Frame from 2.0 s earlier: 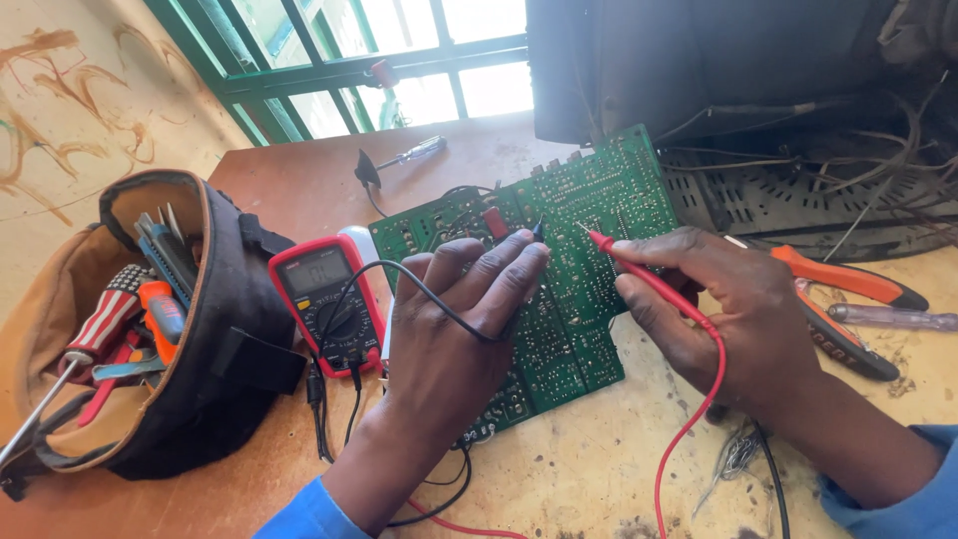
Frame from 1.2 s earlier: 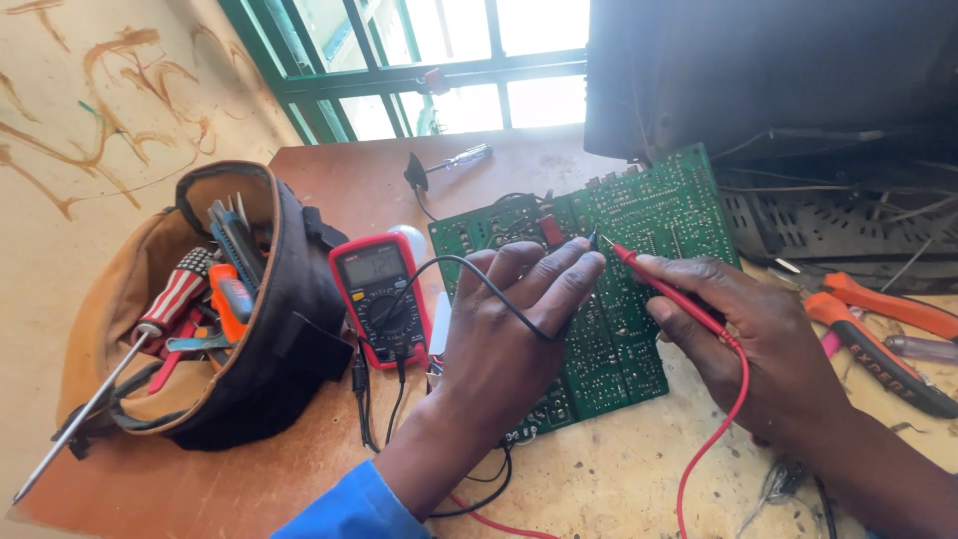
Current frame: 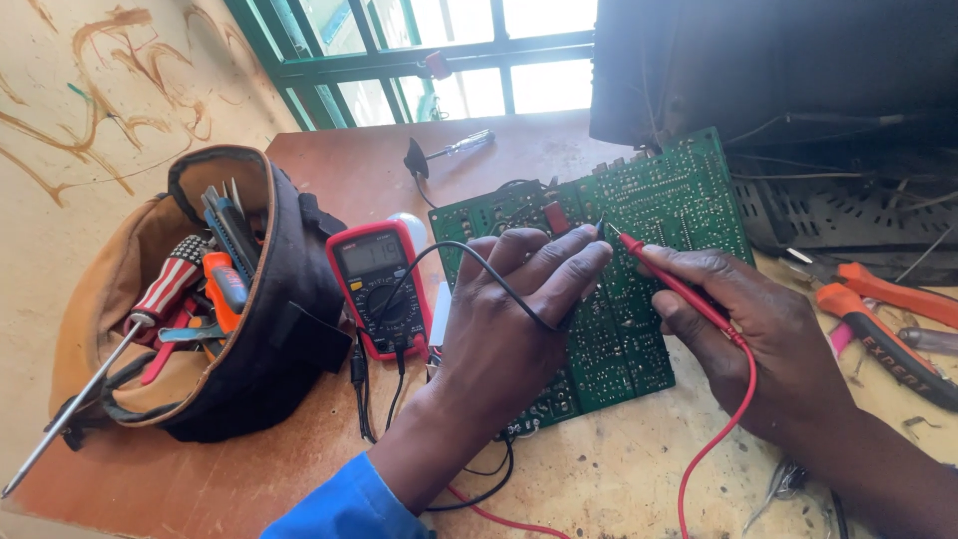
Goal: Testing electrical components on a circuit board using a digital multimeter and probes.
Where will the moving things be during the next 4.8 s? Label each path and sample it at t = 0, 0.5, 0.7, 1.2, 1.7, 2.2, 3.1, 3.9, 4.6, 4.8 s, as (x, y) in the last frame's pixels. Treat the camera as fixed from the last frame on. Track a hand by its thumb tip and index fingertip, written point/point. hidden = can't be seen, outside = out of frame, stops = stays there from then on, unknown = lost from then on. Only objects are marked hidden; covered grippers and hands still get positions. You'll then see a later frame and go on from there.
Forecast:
red multimeter probe: (678, 286) (681, 288) (678, 287) (681, 289) (676, 288) (679, 287) (668, 290) (669, 291) (696, 328) (692, 325)
black multimeter probe: (582, 277) (574, 277) (577, 276) (582, 278) (568, 280) (562, 280) (567, 281) (565, 282) (526, 318) (487, 338)
left hand: (584, 276)/(608, 248) (587, 277)/(603, 248) (584, 275)/(603, 248) (579, 277)/(607, 248) (587, 279)/(600, 251) (577, 276)/(587, 247) (580, 280)/(590, 248) (579, 279)/(591, 249) (550, 308)/(558, 292) (515, 326)/(527, 310)
right hand: (659, 303)/(641, 251) (660, 302)/(646, 254) (661, 303)/(644, 254) (662, 303)/(643, 252) (660, 304)/(644, 251) (660, 303)/(641, 254) (653, 308)/(630, 260) (656, 305)/(632, 258) (651, 328)/(643, 303) (652, 326)/(644, 302)

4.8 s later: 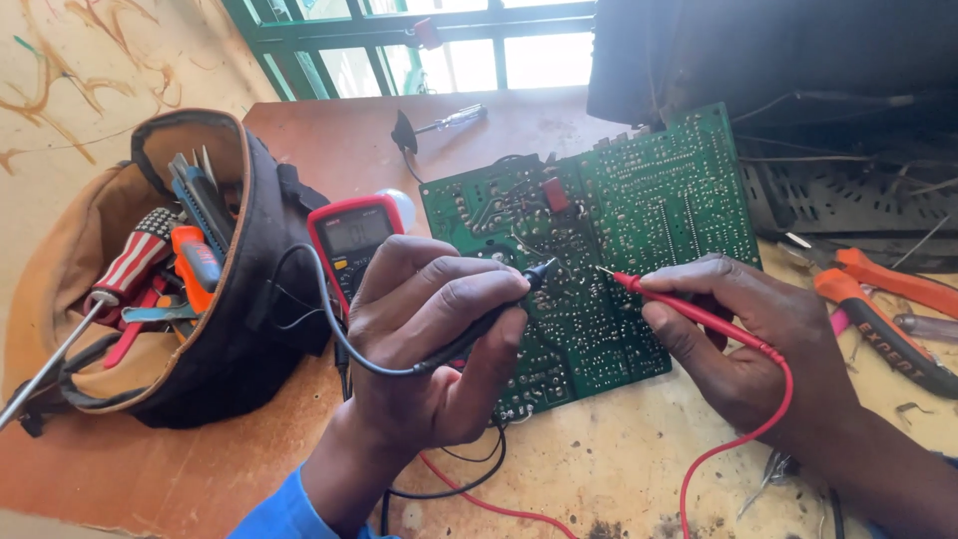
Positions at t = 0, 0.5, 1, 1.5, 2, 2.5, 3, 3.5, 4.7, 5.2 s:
red multimeter probe: (692, 311) (695, 309) (695, 310) (695, 313) (693, 313) (688, 316) (682, 320) stops
black multimeter probe: (482, 323) (433, 391) (438, 358) (433, 359) (433, 358) (435, 364) stops
left hand: (513, 310)/(525, 294) (462, 367)/(475, 367) (468, 341)/(475, 334) (463, 342)/(471, 333) (462, 344)/(470, 333) (479, 336)/(473, 337) stops
right hand: (651, 311)/(643, 286) (651, 314)/(648, 289) (651, 314)/(647, 289) (650, 315)/(645, 291) (646, 317)/(642, 293) (643, 318)/(638, 294) (640, 323)/(636, 294) stops

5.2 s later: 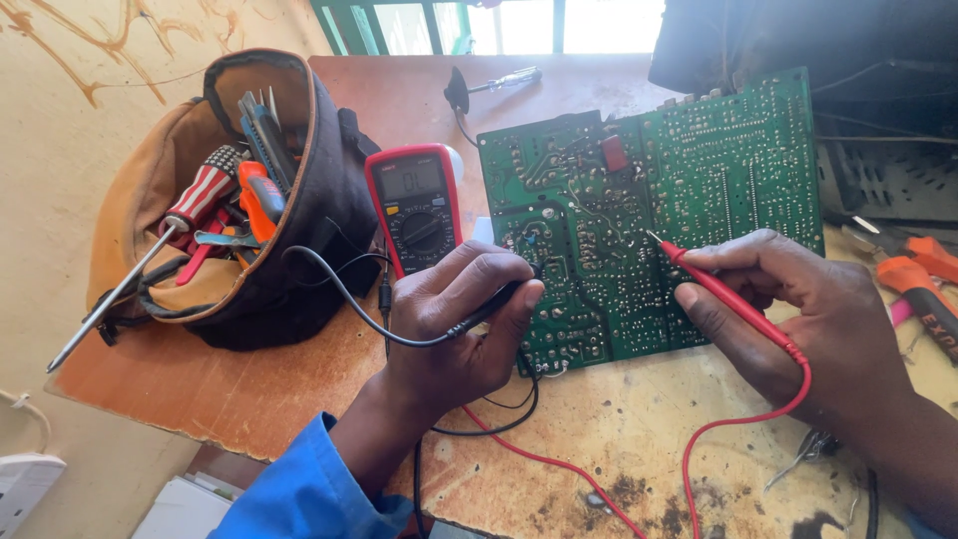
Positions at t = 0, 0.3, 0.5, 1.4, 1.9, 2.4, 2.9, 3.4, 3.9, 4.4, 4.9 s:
red multimeter probe: (730, 298) (730, 298) (730, 298) (729, 298) (745, 285) (814, 202) (920, 123) (906, 69) (838, 208) (823, 220) (796, 227)
black multimeter probe: (491, 307) (491, 306) (490, 304) (491, 305) (507, 332) (532, 364) (531, 366) (532, 369) (533, 369) (492, 337) (469, 217)
left hand: (534, 282)/(529, 285) (532, 285)/(528, 283) (532, 287)/(528, 284) (532, 286)/(528, 284) (550, 316)/(545, 307) (573, 344)/(562, 340) (571, 345)/(560, 343) (571, 346)/(563, 345) (577, 343)/(565, 341) (539, 316)/(538, 314) (514, 197)/(512, 199)
right hand: (684, 296)/(684, 269) (683, 297)/(682, 267) (683, 295)/(682, 268) (681, 299)/(680, 269) (693, 281)/(694, 255) (786, 203)/(772, 157) (926, 98)/(856, 109) (895, 14)/(795, 60) (783, 181)/(766, 186) (769, 196)/(757, 187) (748, 216)/(733, 184)

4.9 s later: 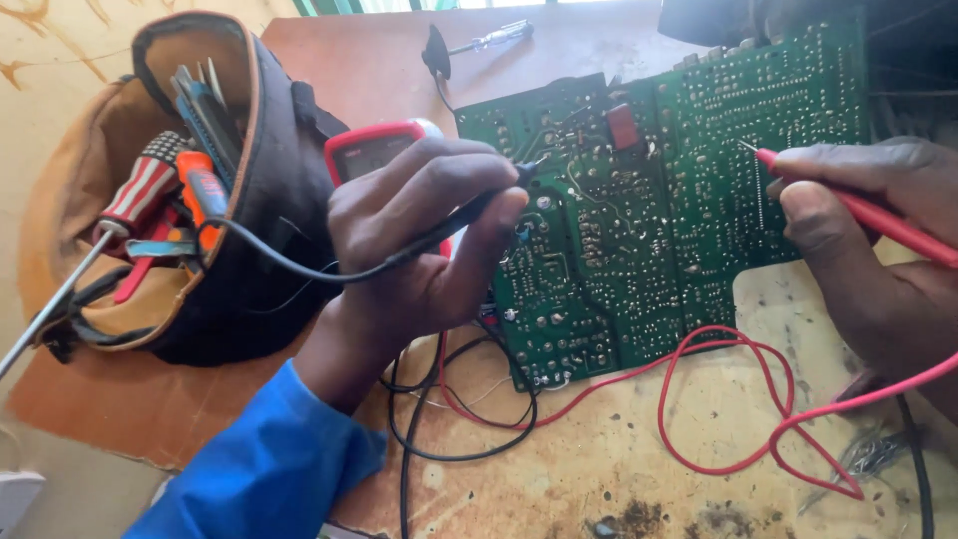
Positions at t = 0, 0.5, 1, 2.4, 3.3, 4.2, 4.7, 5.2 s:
red multimeter probe: (859, 207) (761, 316) (805, 312) (765, 330) (755, 333) (757, 333) (775, 322) (697, 367)
black multimeter probe: (457, 217) (414, 204) (421, 209) (427, 211) (428, 195) (421, 191) (425, 187) (444, 351)
left hand: (512, 191)/(511, 190) (466, 179)/(471, 176) (476, 184)/(477, 186) (477, 184)/(481, 187) (472, 165)/(475, 168) (466, 159)/(474, 161) (463, 164)/(471, 169) (499, 350)/(491, 342)
right hand: (798, 194)/(778, 154) (717, 321)/(692, 260) (750, 283)/(728, 253) (724, 297)/(703, 279) (707, 309)/(701, 277) (708, 302)/(703, 287) (731, 304)/(713, 285) (663, 386)/(634, 342)

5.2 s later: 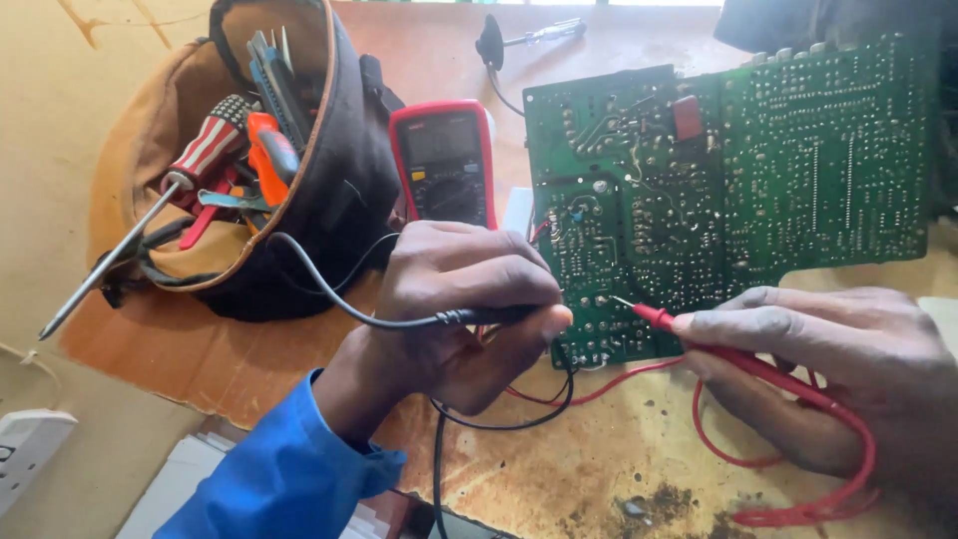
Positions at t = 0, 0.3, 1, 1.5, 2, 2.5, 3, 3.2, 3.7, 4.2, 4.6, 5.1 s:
red multimeter probe: (739, 361) (730, 363) (729, 361) (830, 333) (820, 331) (799, 332) (793, 331) (796, 331) (808, 316) (793, 320) (795, 321) (848, 362)
black multimeter probe: (506, 314) (530, 322) (545, 365) (549, 326) (581, 312) (577, 336) (579, 339) (582, 344) (582, 350) (582, 345) (587, 350) (616, 396)
left hand: (565, 315)/(548, 312) (586, 324)/(572, 320) (608, 336)/(577, 339) (614, 308)/(606, 292) (644, 292)/(635, 275) (641, 300)/(634, 286) (647, 302)/(635, 287) (653, 313)/(640, 291) (659, 309)/(640, 297) (658, 305)/(637, 291) (665, 311)/(642, 297) (677, 356)/(680, 332)
right hand: (703, 378)/(676, 333) (680, 387)/(667, 333) (681, 369)/(667, 332) (785, 337)/(770, 296) (768, 336)/(762, 300) (769, 342)/(745, 297) (767, 343)/(743, 293) (763, 342)/(742, 297) (778, 328)/(757, 276) (763, 339)/(739, 289) (763, 341)/(746, 288) (793, 338)/(794, 326)

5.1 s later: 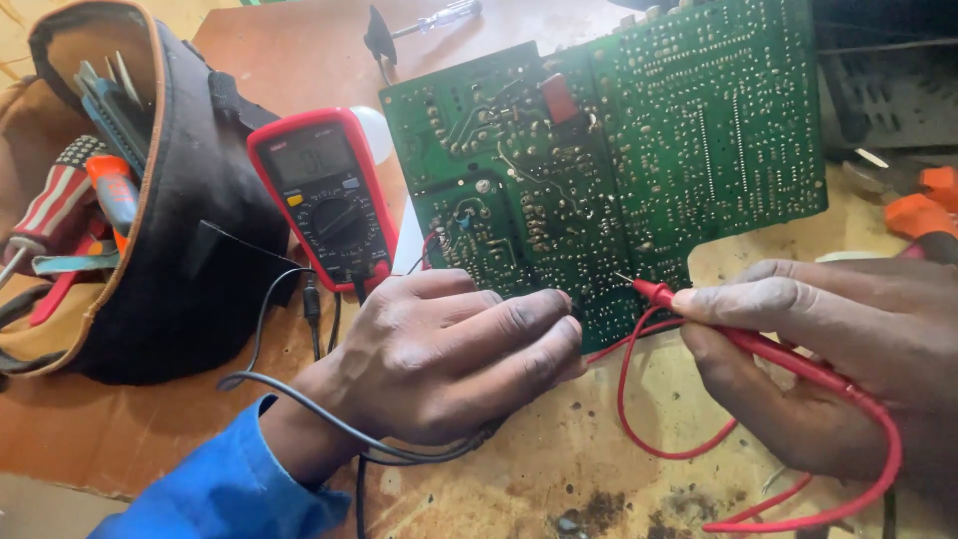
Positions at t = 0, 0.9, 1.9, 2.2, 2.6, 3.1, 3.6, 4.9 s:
red multimeter probe: (741, 337) (740, 338) (742, 341) (739, 343) (767, 315) (867, 135) (834, 147) (823, 104)
left hand: (564, 362)/(568, 333) (574, 340)/(589, 320) (565, 347)/(585, 320) (571, 336)/(583, 323) (569, 348)/(585, 319) (568, 346)/(584, 320) stops
right hand: (687, 318)/(686, 305) (684, 321)/(683, 300) (686, 329)/(675, 306) (684, 329)/(675, 304) (704, 301)/(706, 278) (858, 143)/(821, 88) (823, 166)/(795, 100) (819, 128)/(795, 67)

